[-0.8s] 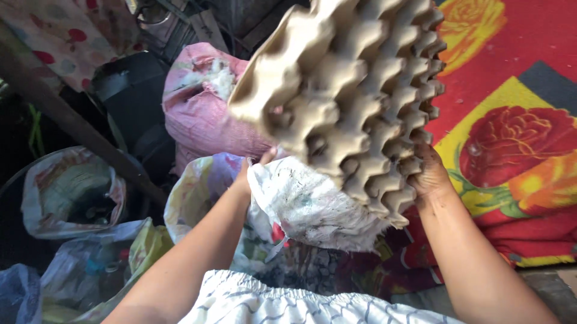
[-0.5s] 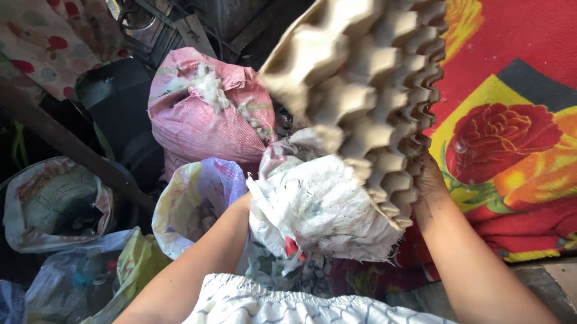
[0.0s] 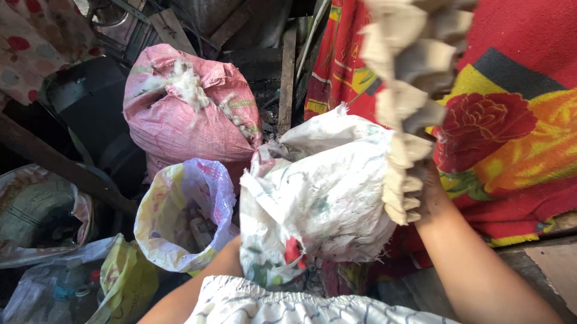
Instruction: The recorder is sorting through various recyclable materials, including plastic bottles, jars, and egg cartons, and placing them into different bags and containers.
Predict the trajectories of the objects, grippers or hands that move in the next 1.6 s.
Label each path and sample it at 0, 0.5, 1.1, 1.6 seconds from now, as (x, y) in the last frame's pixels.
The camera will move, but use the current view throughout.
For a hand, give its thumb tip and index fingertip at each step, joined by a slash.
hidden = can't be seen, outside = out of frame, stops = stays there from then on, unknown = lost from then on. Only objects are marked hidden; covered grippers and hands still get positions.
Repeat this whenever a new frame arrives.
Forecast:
cardboard egg tray: (410, 95) (377, 146) (380, 149) (364, 153)
white woven sack: (316, 196) (303, 196) (301, 209) (305, 190)
left hand: (244, 155)/(246, 149) (241, 149)/(235, 140) (256, 163)/(244, 158) (282, 163)/(273, 168)
right hand: (414, 140)/(401, 152) (424, 176)/(418, 170) (403, 176)/(413, 166) (389, 176)/(403, 166)

